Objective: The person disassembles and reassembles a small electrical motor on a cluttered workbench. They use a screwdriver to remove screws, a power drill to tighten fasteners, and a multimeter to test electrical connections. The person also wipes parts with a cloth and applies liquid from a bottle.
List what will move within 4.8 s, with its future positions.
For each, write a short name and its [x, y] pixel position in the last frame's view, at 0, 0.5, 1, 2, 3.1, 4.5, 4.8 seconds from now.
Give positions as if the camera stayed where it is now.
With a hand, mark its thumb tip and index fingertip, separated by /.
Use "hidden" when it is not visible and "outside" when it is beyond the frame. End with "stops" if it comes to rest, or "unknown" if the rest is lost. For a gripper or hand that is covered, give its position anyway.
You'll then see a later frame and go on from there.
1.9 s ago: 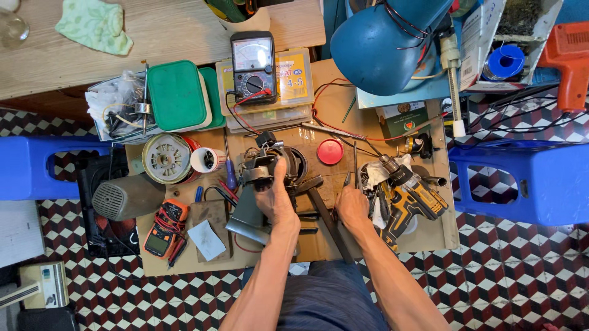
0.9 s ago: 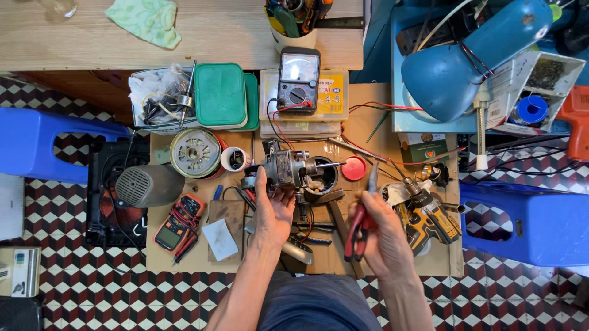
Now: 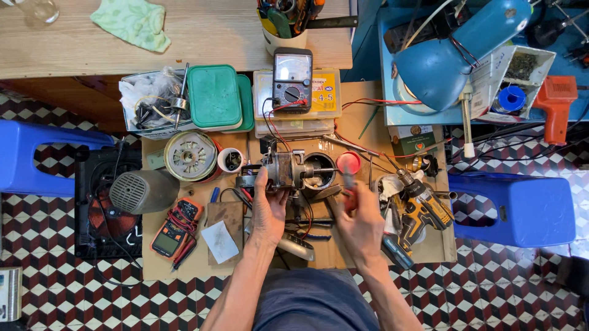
electric fan motor on gray stand: [282, 171] [282, 172] [283, 177] [282, 180] [287, 177] [319, 174] [319, 175]
left hand: [262, 175]/[272, 173] [262, 175]/[274, 175] [259, 173]/[275, 176] [270, 175]/[285, 173] [285, 180]/[287, 174] [339, 182]/[306, 160] [331, 192]/[304, 161]
right hand: [342, 196]/[353, 189] [350, 198]/[363, 195] [335, 194]/[338, 185] [334, 191]/[334, 207] [349, 191]/[343, 200] [344, 209]/[346, 207] [306, 229]/[308, 222]

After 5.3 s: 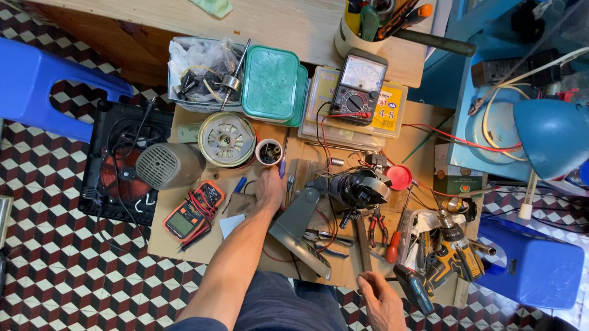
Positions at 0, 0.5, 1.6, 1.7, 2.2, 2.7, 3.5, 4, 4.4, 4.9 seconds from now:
electric fan motor on gray stand: [357, 189] [357, 189] [369, 201] [367, 199] [367, 199] [367, 199] [371, 198] stops
blue-handled screwdriver: [283, 163] [350, 240] [462, 236] [463, 235] [464, 221] [459, 220] [416, 192] [408, 181] [415, 176] [409, 183]
left hand: [285, 177]/[275, 173] [348, 254]/[341, 234] [391, 224]/[376, 184] [391, 219]/[374, 180] [393, 219]/[377, 180] [392, 218]/[375, 178] [389, 223]/[373, 175] [388, 221]/[371, 172] stops
right hand: [359, 278]/[360, 276] [351, 242]/[346, 227] [454, 242]/[457, 226] [455, 241]/[458, 224] [454, 228]/[454, 214] [452, 229]/[451, 214] [434, 217]/[439, 209] [434, 214]/[430, 202] [431, 199]/[427, 198] [424, 193]/[427, 202]

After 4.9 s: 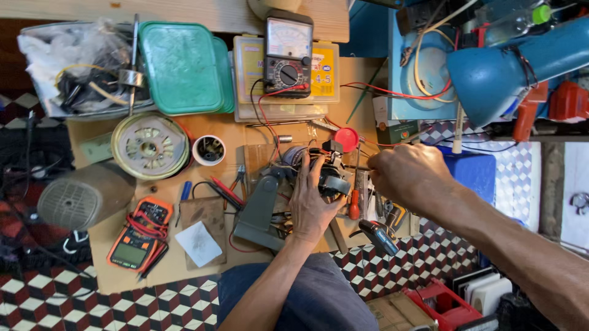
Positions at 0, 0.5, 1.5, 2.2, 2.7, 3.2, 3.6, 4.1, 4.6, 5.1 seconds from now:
electric fan motor on gray stand: [327, 177] [321, 176] [324, 171] [325, 166] [326, 165] [324, 164] [325, 163] [325, 157] stops
blue-handled screwdriver: [366, 169] [371, 166] [348, 185] [338, 183] [341, 182] [338, 170] [333, 160] [340, 159] [344, 160] [351, 153]
left hand: [344, 198]/[318, 156] [332, 196]/[299, 168] [334, 189]/[301, 161] [336, 187]/[302, 156] [334, 185]/[302, 155] [334, 183]/[301, 150] [342, 185]/[301, 154] [340, 181]/[297, 151] stops
right hand: [379, 172]/[382, 178] [381, 169]/[378, 163] [347, 193]/[347, 183] [343, 188]/[351, 185] [339, 190]/[340, 177] [356, 179]/[335, 168] [363, 171]/[332, 157] [373, 163]/[334, 151] [342, 173]/[352, 156] [357, 161]/[370, 152]

